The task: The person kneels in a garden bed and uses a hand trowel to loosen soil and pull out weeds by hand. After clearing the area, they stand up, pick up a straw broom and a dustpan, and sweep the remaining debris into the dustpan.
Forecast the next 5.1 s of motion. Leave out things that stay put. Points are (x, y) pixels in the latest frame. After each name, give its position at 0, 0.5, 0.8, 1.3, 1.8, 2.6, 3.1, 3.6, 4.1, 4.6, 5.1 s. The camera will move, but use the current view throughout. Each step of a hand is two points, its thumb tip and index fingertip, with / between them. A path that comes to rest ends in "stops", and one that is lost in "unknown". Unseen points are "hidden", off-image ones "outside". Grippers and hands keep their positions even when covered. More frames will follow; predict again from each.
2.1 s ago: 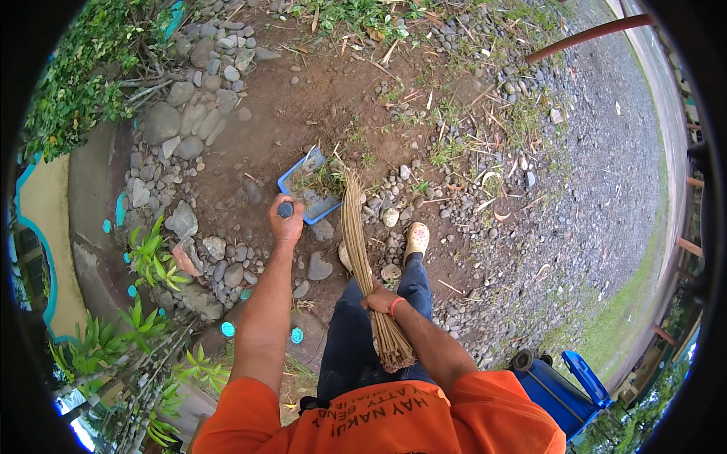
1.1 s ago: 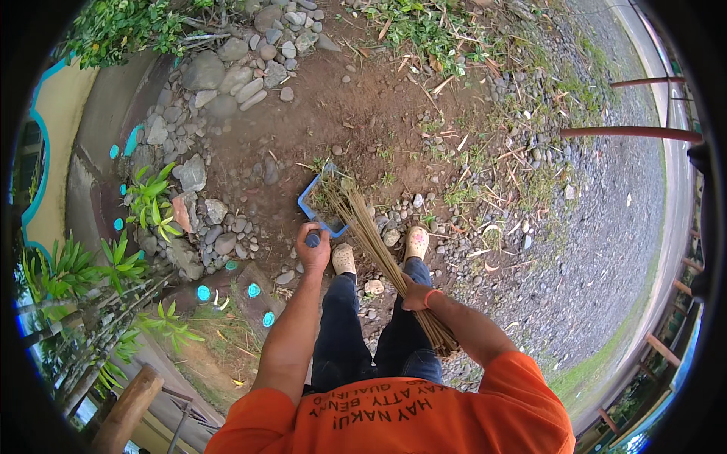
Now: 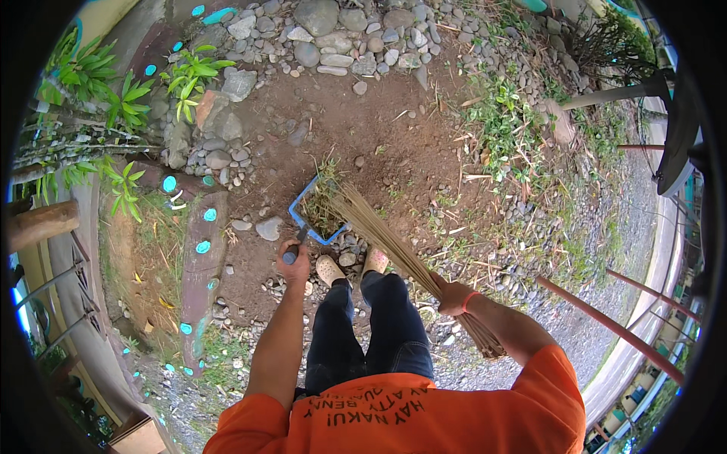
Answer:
blue dustpan with black handle: (319, 212) (327, 214) (319, 217) (325, 228) (360, 230) (396, 259) (400, 267) (405, 292) (405, 280) (406, 290) (406, 297)
straw broom: (409, 263) (384, 171) (420, 220) (357, 118) (396, 173) (387, 180) (406, 142) (466, 240) (449, 162) (472, 220) (463, 257)
pile of pulled weeds and dry grass: (323, 204) (327, 192) (318, 206) (317, 211) (346, 220) (390, 259) (393, 271) (406, 291) (407, 289) (408, 300) (405, 299)
left hand: (302, 244)/(298, 242) (325, 254)/(319, 252) (324, 253)/(317, 250) (344, 275)/(337, 274) (401, 273)/(396, 274) (444, 280)/(439, 283) (439, 316)/(434, 319) (424, 310)/(420, 312) (435, 341)/(427, 344) (435, 344)/(437, 341) (436, 336)/(435, 333)
right hand: (443, 306)/(433, 268) (405, 196)/(399, 170) (466, 240)/(442, 216) (400, 125)/(372, 107) (437, 158)/(408, 157) (416, 152)/(389, 162) (450, 117)/(410, 122) (507, 234)/(473, 223) (479, 178)/(455, 161) (518, 212)/(481, 200) (499, 256)/(470, 239)

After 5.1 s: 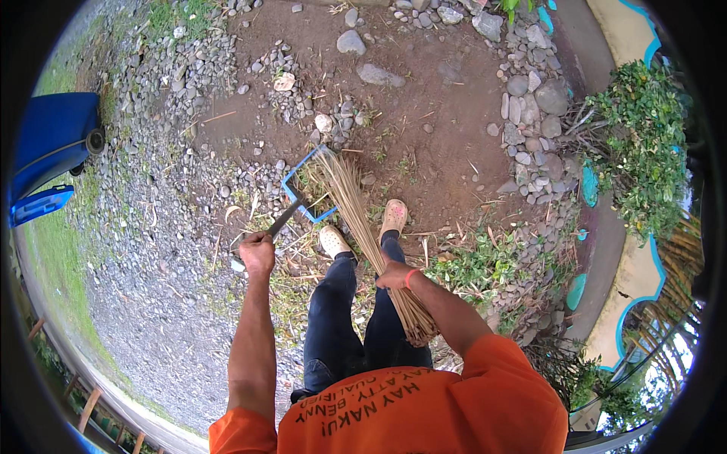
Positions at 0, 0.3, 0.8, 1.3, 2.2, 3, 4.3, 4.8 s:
blue dustpan with black handle: (312, 186) (321, 186) (325, 181) (325, 178) (318, 184) (296, 194) stops
straw broom: (369, 244) (434, 216) (400, 202) (429, 156) (403, 222) (391, 232) (398, 227) (391, 229)
pile of pulled weeds and dry grass: (314, 183) (323, 182) (327, 176) (328, 172) (320, 181) (298, 190) stops
left hand: (268, 236)/(269, 235) (260, 236)/(263, 234) (245, 247)/(247, 243) (267, 256)/(268, 253) (275, 255)/(275, 252) (277, 259)/(278, 255) (275, 258)/(275, 260) (265, 239)/(263, 241)
right hand: (385, 285)/(388, 249) (445, 265)/(453, 222) (431, 237)/(418, 203) (446, 196)/(442, 161) (432, 254)/(419, 221) (418, 271)/(411, 230) (426, 262)/(417, 224) (419, 266)/(410, 228)

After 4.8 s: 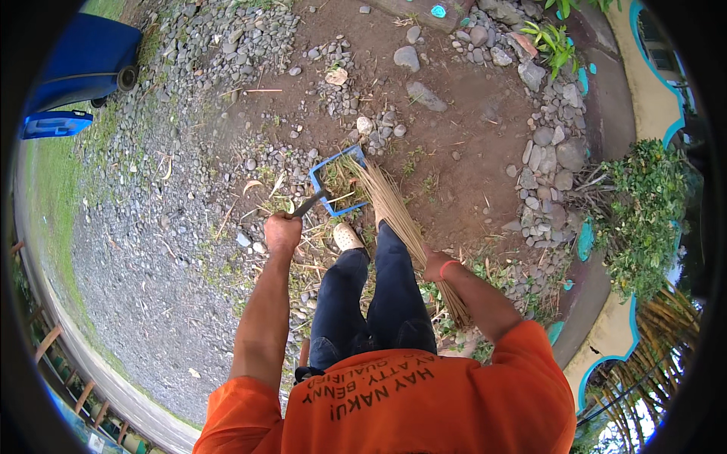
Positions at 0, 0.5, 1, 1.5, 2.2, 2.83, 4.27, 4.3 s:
blue dustpan with black handle: (338, 183) (335, 185) (287, 163) (116, 95) hidden hidden (295, 115) (305, 124)
straw broom: (411, 238) (404, 239) (385, 217) (193, 92) hidden hidden (220, 290) (219, 293)
pile of pulled weeds and dry grass: (341, 179) (337, 183) (285, 162) (113, 97) hidden hidden hidden hidden
left hand: (295, 219)/(291, 221) (303, 255)/(305, 257) (289, 282)/(286, 276) (159, 217)/(159, 197) unknown
right hand: (429, 277)/(427, 242) (420, 278)/(417, 245) (428, 271)/(412, 226) (249, 137)/(222, 85) unknown

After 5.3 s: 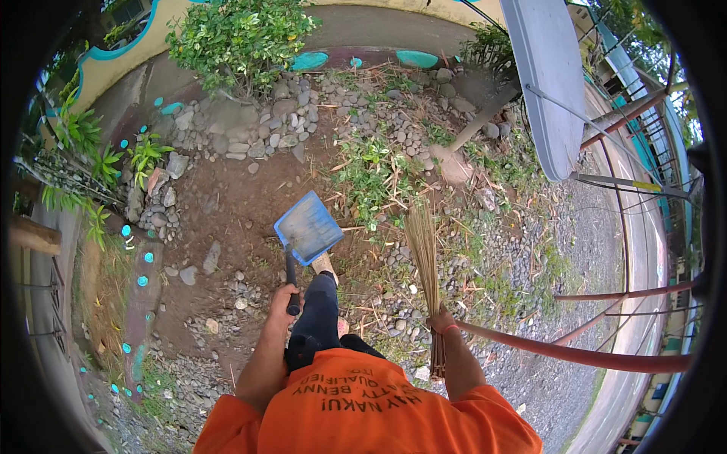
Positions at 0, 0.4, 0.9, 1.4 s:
blue dustpan with black handle: (308, 228) (325, 197) (342, 179) (346, 176)
straw broom: (429, 284) (426, 255) (430, 170) (412, 196)
left hand: (296, 288)/(297, 290) (319, 232)/(319, 234) (346, 211)/(346, 214) (350, 199)/(351, 202)
right hand: (428, 323)/(437, 306) (432, 288)/(443, 267) (436, 189)/(440, 174) (423, 209)/(418, 201)

